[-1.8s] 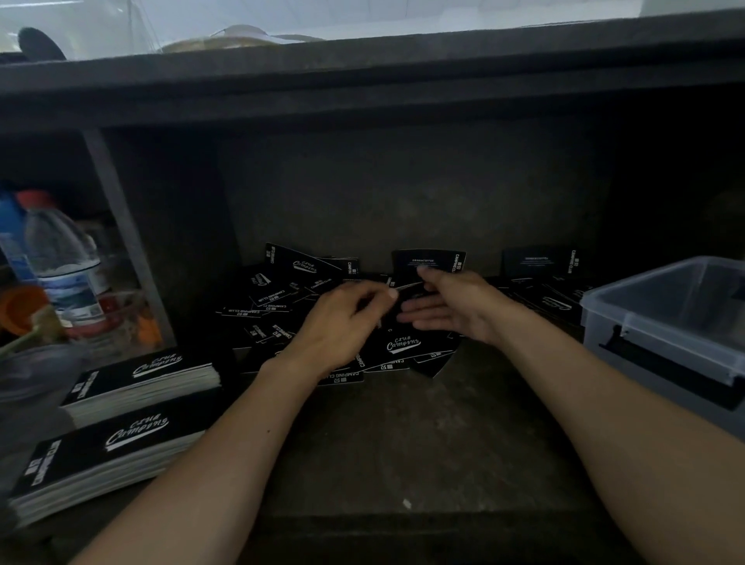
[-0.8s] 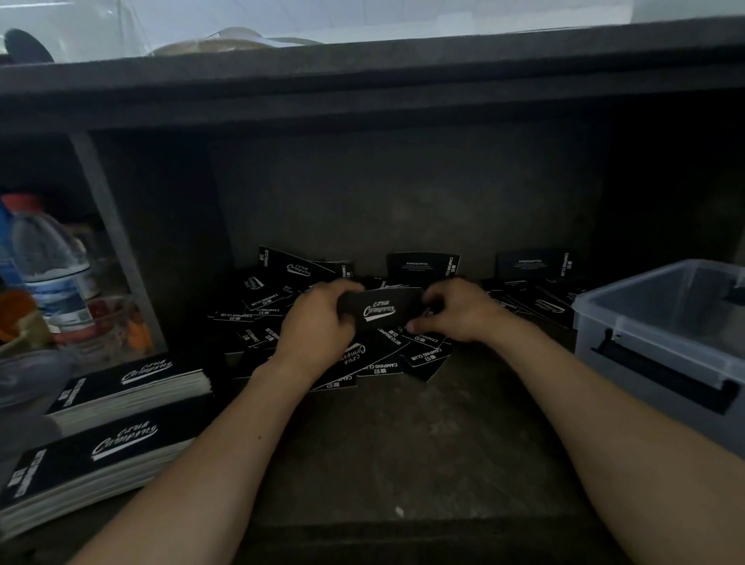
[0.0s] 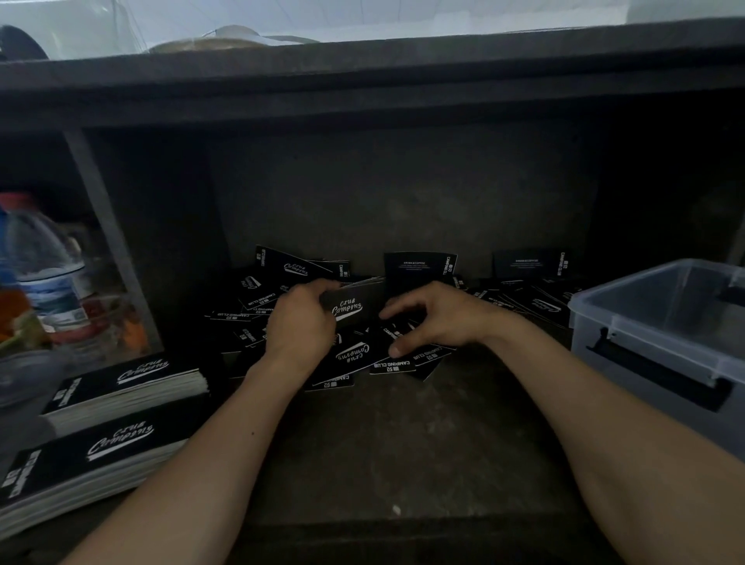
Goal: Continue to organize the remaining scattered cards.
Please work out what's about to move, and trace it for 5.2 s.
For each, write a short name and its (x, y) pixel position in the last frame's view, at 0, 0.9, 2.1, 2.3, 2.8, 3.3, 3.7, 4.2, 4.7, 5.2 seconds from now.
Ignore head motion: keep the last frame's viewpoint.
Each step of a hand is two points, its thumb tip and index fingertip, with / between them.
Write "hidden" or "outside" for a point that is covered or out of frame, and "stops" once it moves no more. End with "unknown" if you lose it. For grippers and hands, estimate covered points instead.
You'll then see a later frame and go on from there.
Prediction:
stack of black printed cards: (352, 304) (359, 309) (354, 304) (353, 303) (378, 310) (363, 307) (376, 305) (374, 312) (370, 312) (378, 307)
black card with white logo: (407, 350) (408, 284) hidden hidden hidden hidden hidden hidden hidden hidden
left hand: (318, 310)/(338, 282) (331, 312)/(355, 287) (328, 309)/(345, 281) (325, 311)/(344, 281) (350, 291)/(364, 286) (329, 314)/(353, 282) (384, 312)/(377, 286) (346, 309)/(364, 285) (343, 303)/(362, 286) (398, 307)/(384, 292)
right hand: (393, 352)/(380, 316) (413, 310)/(421, 247) (394, 341)/(393, 302) (368, 353)/(384, 299) (410, 301)/(414, 288) (414, 330)/(432, 308) (412, 271)/(396, 308) (430, 331)/(462, 302) (444, 269)/(453, 260) (416, 294)/(426, 292)

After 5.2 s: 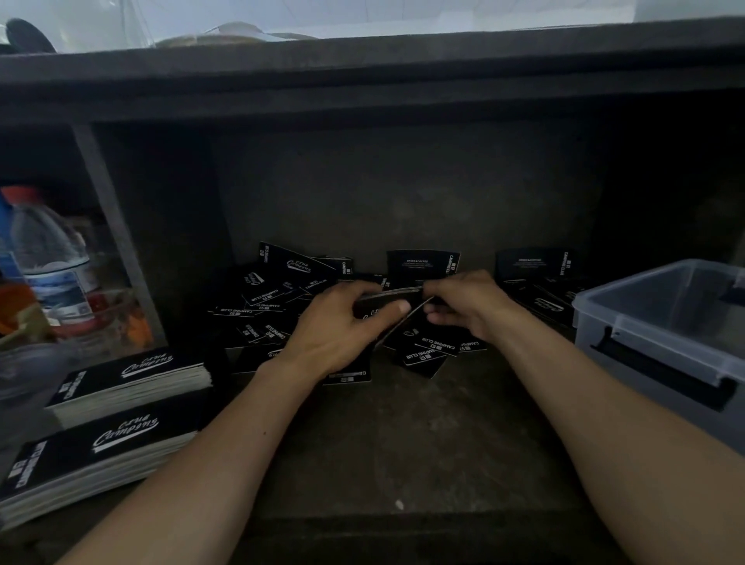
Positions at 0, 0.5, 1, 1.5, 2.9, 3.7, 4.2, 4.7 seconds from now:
left hand: (401, 304)/(388, 290) (356, 316)/(382, 286) (390, 302)/(392, 288) (342, 315)/(357, 278) (345, 311)/(366, 282) (379, 303)/(377, 278) (363, 305)/(374, 283) (354, 316)/(372, 285)
right hand: (420, 292)/(429, 289) (423, 325)/(448, 309) (428, 286)/(433, 286) (445, 309)/(432, 310) (446, 311)/(434, 295) (423, 334)/(422, 326) (409, 284)/(414, 279) (439, 327)/(461, 311)

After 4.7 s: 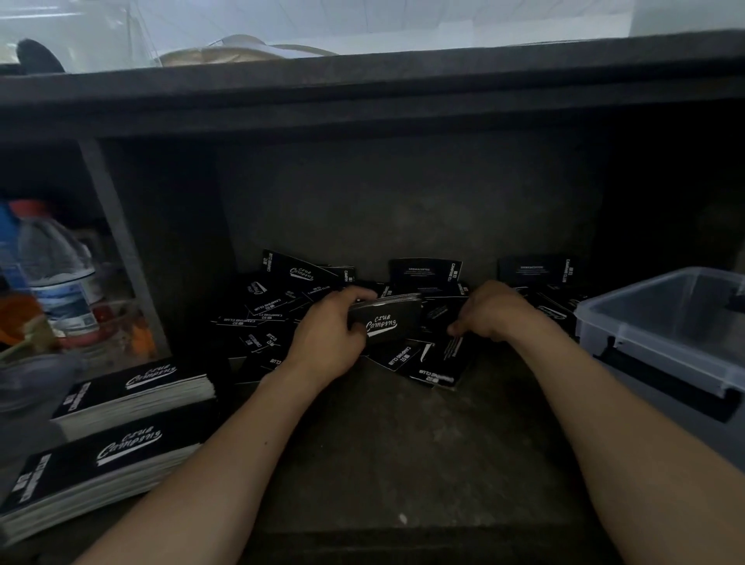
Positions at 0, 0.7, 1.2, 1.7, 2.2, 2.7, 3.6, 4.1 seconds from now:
left hand: (356, 326)/(373, 294) (374, 339)/(373, 279) (344, 318)/(360, 293) (356, 321)/(373, 300) (358, 319)/(374, 295) (356, 328)/(374, 297) (362, 336)/(372, 301) (359, 329)/(373, 289)
right hand: (441, 336)/(463, 319) (415, 281)/(424, 314) (426, 350)/(437, 326) (423, 312)/(425, 310) (456, 365)/(431, 331) (446, 364)/(428, 338) (450, 350)/(458, 321) (453, 292)/(457, 256)

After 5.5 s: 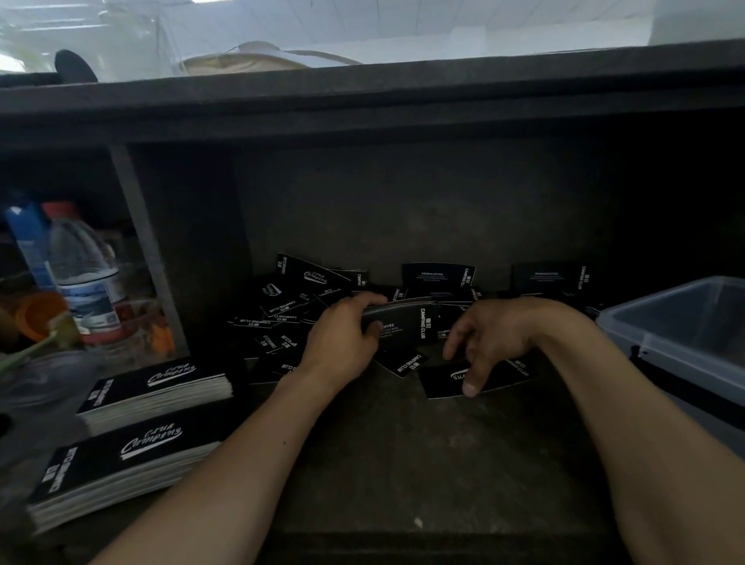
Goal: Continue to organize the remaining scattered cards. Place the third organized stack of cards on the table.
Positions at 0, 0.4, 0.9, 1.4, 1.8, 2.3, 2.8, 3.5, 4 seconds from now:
stack of black printed cards: (396, 323) (389, 323) (406, 317) (372, 306) (367, 305) (385, 316) (400, 326) (126, 358) (141, 374)
black card with white logo: (468, 376) (451, 327) (418, 316) hidden hidden hidden hidden hidden hidden
black card with white logo: (400, 361) (400, 361) (400, 361) (403, 348) (471, 316) (407, 301) hidden hidden hidden
left hand: (378, 322)/(386, 296) (367, 306)/(386, 296) (401, 329)/(390, 301) (345, 313)/(354, 284) (343, 315)/(356, 284) (409, 333)/(389, 296) (381, 334)/(385, 293) (119, 347)/(131, 337) (231, 299)/(252, 293)
right hand: (469, 397)/(446, 364) (438, 319)/(433, 284) (426, 328)/(455, 314) (406, 367)/(413, 332) (474, 322)/(468, 309) (419, 297)/(437, 294) (423, 316)/(406, 298) (193, 322)/(199, 320) (292, 352)/(298, 324)

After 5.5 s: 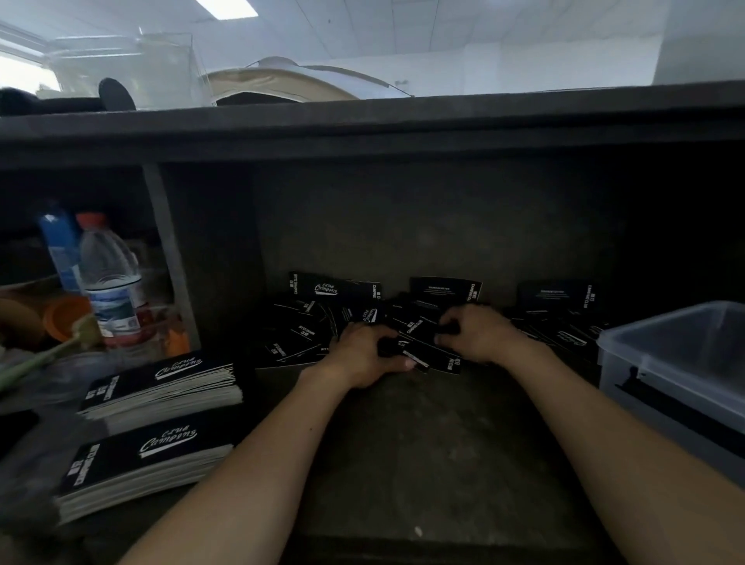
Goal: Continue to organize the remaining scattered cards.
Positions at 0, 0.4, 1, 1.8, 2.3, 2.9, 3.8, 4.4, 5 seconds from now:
stack of black printed cards: (419, 352) (409, 348) (414, 350) (414, 340) (399, 369) (406, 375) (396, 367) stops
left hand: (416, 364)/(396, 335) (381, 333)/(388, 322) (387, 344)/(401, 327) (378, 319)/(396, 325) (369, 368)/(390, 355) (379, 374)/(396, 359) (371, 372)/(383, 348) (378, 372)/(391, 351) (376, 375)/(380, 355)
right hand: (436, 331)/(440, 322) (446, 346)/(439, 325) (426, 317)/(419, 314) (425, 345)/(445, 310) (437, 350)/(441, 334) (437, 334)/(450, 317) (437, 320)/(436, 316) (437, 352)/(451, 325) (442, 307)/(442, 309)

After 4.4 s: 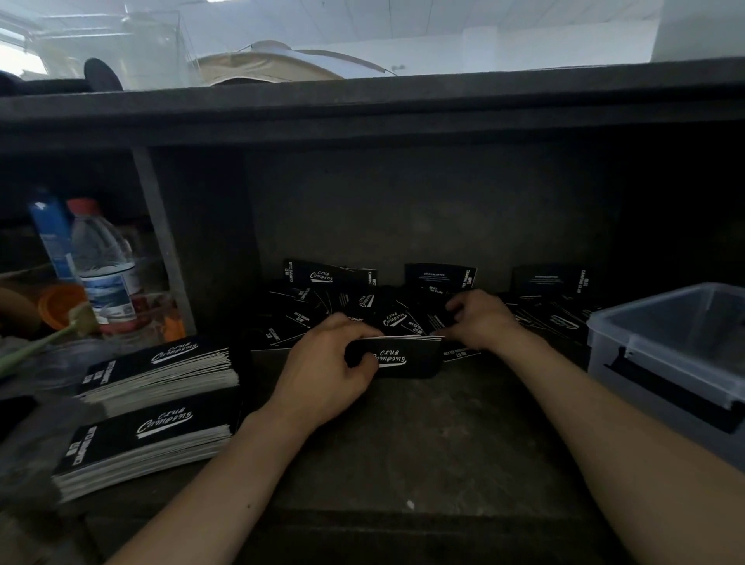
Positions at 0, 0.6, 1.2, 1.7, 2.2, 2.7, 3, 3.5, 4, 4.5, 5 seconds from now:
black card with white logo: hidden hidden hidden hidden hidden hidden hidden hidden (417, 317) (425, 310) (388, 323)
left hand: (372, 355)/(385, 335) (370, 358)/(374, 339) (372, 353)/(382, 336) (376, 357)/(381, 344) (380, 361)/(387, 350) (376, 361)/(382, 332) (379, 357)/(389, 343) (380, 361)/(376, 332) (381, 361)/(377, 354) (383, 363)/(383, 336) (378, 369)/(368, 303)
right hand: (432, 336)/(446, 310) (435, 291)/(436, 293) (430, 322)/(433, 319) (437, 334)/(446, 330) (445, 346)/(434, 324) (409, 312)/(404, 322) (448, 339)/(457, 319) (415, 325)/(403, 324) (425, 335)/(421, 306) (427, 297)/(437, 252) (418, 332)/(421, 326)

